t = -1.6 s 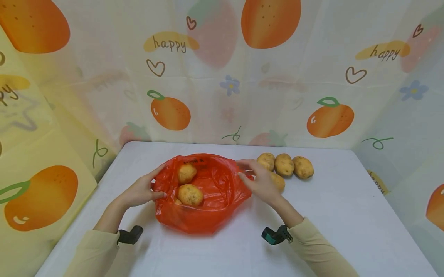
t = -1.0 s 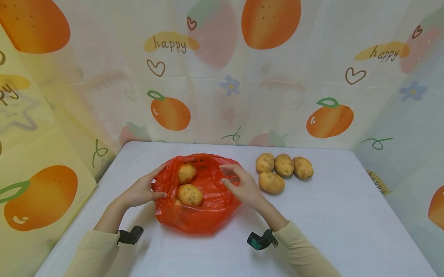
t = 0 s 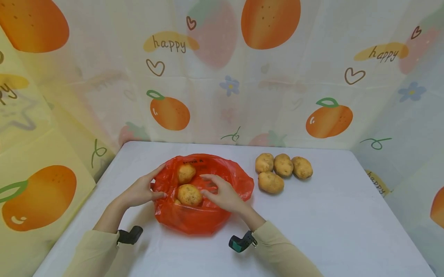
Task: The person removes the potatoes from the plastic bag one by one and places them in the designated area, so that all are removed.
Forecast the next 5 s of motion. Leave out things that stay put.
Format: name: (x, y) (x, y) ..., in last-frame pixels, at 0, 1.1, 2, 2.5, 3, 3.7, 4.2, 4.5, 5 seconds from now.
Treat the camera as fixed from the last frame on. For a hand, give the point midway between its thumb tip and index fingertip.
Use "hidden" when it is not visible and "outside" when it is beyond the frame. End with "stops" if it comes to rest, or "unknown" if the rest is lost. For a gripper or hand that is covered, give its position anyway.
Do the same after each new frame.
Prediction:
speckled oval potato: (189, 195) (190, 195) (189, 194) (191, 193) (194, 191) (200, 184) (211, 177) (220, 176) (235, 175)
right hand: (197, 184) (186, 190) (186, 191) (187, 189) (190, 187) (197, 181) (209, 176) (219, 175) (234, 174)

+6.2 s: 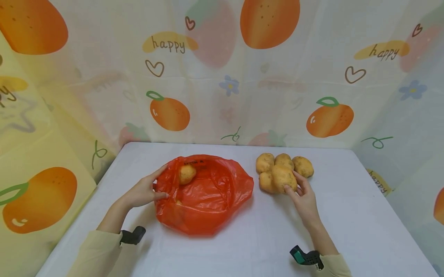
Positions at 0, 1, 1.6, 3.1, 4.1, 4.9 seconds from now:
speckled oval potato: (284, 179) (298, 186) stops
right hand: (284, 178) (296, 183) (295, 185) (295, 184) (292, 174) (262, 171)

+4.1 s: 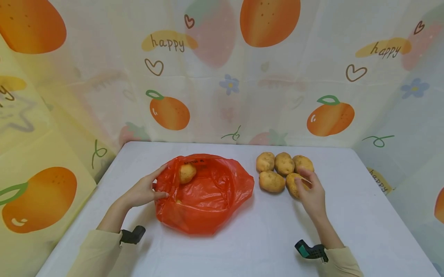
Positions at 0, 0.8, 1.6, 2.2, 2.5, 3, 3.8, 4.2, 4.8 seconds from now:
right hand: (292, 173) (263, 170) (230, 172) (208, 177) (197, 185) (185, 194) (176, 202) (172, 206) (172, 205)

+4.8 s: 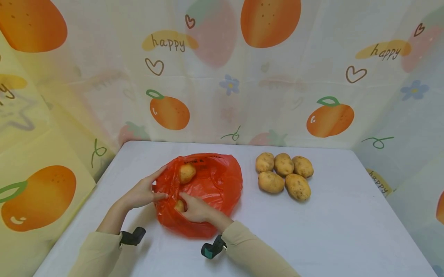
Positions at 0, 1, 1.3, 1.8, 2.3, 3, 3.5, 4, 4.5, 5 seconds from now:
large yellow potato: (180, 205) (184, 202) (188, 200) (193, 194) (198, 189) (215, 182) (232, 182) (247, 181) (263, 185) (271, 193)
right hand: (171, 205) (177, 200) (183, 197) (190, 190) (196, 185) (215, 181) (232, 183) (248, 181) (262, 185) (270, 193)

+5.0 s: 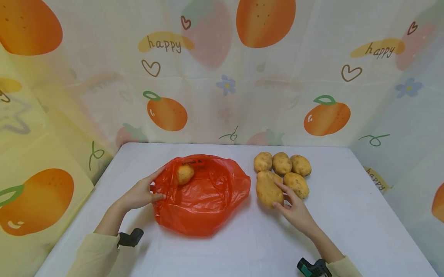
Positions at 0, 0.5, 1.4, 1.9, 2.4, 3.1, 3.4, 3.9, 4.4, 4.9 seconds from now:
large yellow potato: (270, 192) (273, 199) (270, 201) (271, 202) (275, 203) stops
right hand: (269, 192) (272, 199) (270, 199) (273, 199) (277, 199) (279, 195) (278, 196) (276, 189) (266, 184) (250, 175)

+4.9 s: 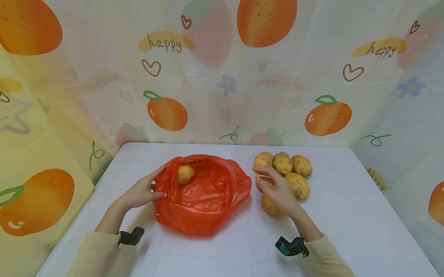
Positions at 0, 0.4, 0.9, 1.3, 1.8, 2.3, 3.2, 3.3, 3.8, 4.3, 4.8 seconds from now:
small yellow potato: (186, 175) (186, 175) (186, 175) (186, 175) (186, 175) (186, 175) (191, 177) (192, 177) (191, 176) (190, 179) (189, 183)
left hand: (165, 179) (165, 180) (164, 181) (165, 181) (166, 181) (167, 182) stops
right hand: (251, 175) (233, 169) (210, 169) (199, 171) (197, 172) (195, 170) (195, 173) (194, 174) (192, 175) (193, 177) (194, 181)

